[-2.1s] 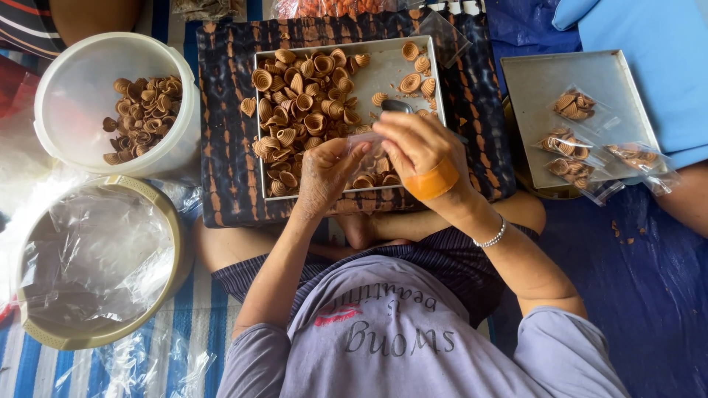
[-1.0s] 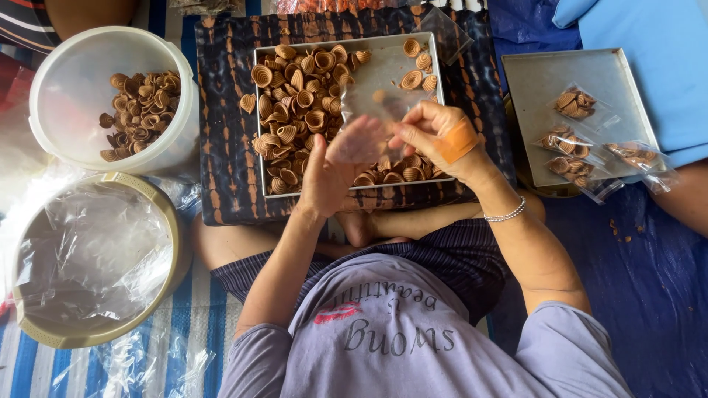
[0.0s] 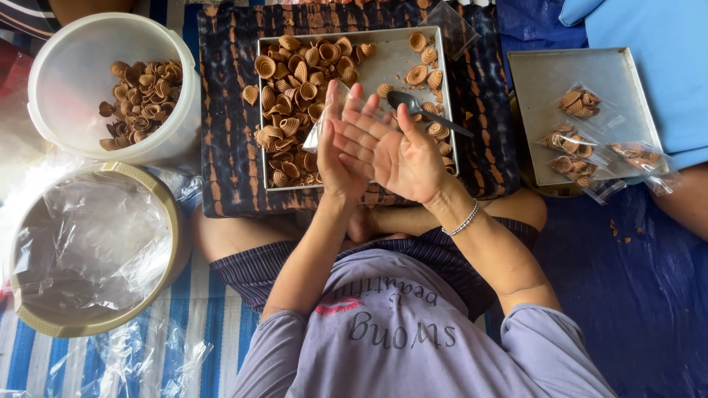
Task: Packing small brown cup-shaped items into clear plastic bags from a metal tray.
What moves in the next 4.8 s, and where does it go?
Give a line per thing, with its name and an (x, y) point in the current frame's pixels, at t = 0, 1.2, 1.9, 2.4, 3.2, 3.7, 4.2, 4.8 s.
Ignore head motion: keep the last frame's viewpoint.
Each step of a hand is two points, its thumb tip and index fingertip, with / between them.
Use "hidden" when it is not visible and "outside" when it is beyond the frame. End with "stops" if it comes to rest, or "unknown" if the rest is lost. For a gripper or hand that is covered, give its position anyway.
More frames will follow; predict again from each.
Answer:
small clear plastic bag: (329, 124) (200, 130) (208, 138) (224, 139) (281, 119) (306, 109) (336, 98) (339, 94)
metal spoon: (420, 111) (315, 59) (307, 70) (304, 63) hidden hidden hidden hidden
scoop of brown cup-shaped snacks: hidden hidden hidden hidden hidden (379, 78) (368, 81) (361, 72)
left hand: (322, 121)/(333, 81) (147, 127)/(151, 94) (164, 135)/(169, 111) (183, 131)/(189, 108) (239, 102)/(251, 86) (260, 93)/(274, 81) (298, 84)/(308, 72) (298, 84)/(310, 75)
right hand: (408, 102)/(344, 109) (347, 52)/(333, 56) (348, 54)/(330, 62) (337, 64)/(317, 58) (369, 76)/(383, 67) (369, 86)/(381, 68) (363, 105)/(368, 58) (377, 96)/(372, 44)

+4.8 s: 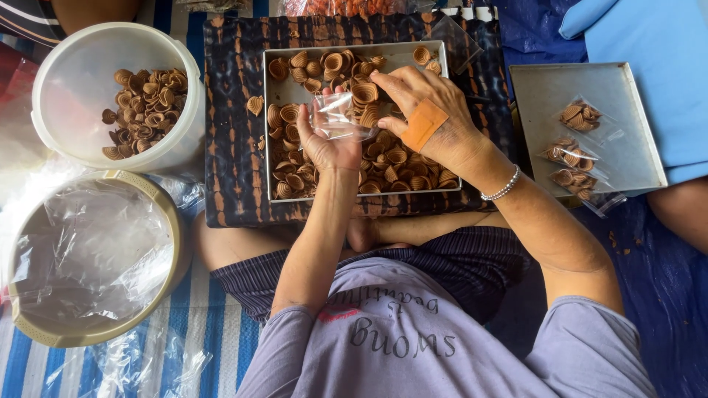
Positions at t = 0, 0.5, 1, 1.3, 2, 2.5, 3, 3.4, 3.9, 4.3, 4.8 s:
small clear plastic bag: (341, 116) (343, 114) (310, 113) (293, 121) (300, 124) (320, 110) (337, 110) (343, 111) (342, 106) (347, 99) (366, 109)
metal spoon: hidden (375, 85) (412, 68) hidden hidden hidden (342, 75) hidden hidden hidden (411, 121)
scoop of brown cup-shaped snacks: (365, 99) (335, 113) (302, 118) (284, 124) (290, 128) (312, 114) (322, 113) (329, 113) (337, 110) (336, 110) (359, 115)
scoop of brown cup-shaped snacks: hidden hidden hidden hidden hidden (367, 90) (343, 113) (349, 112) (344, 99) (344, 91) (372, 102)
left hand: (301, 107)/(313, 97) (299, 110)/(320, 92) (267, 110)/(284, 85) (248, 116)/(263, 102) (256, 117)/(268, 104) (283, 105)/(293, 86) (295, 104)/(315, 80) (305, 110)/(321, 80) (321, 107)/(337, 91) (304, 113)/(328, 72) (366, 132)/(363, 89)
right hand: (380, 122)/(376, 74) (403, 95)/(380, 65) (426, 69)/(418, 60) (373, 92)/(365, 84) (346, 100)/(356, 93) (355, 105)/(368, 77) (383, 86)/(350, 52) (403, 82)/(396, 68) (346, 96)/(342, 89) (378, 102)/(378, 100) (408, 85)/(395, 84)

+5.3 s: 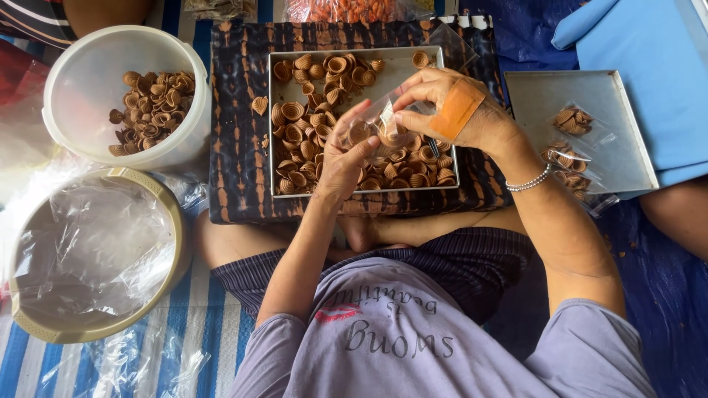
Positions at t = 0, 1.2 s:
left hand: (375, 142)/(365, 100) (366, 139)/(350, 98)
right hand: (400, 119)/(400, 109) (427, 77)/(432, 60)

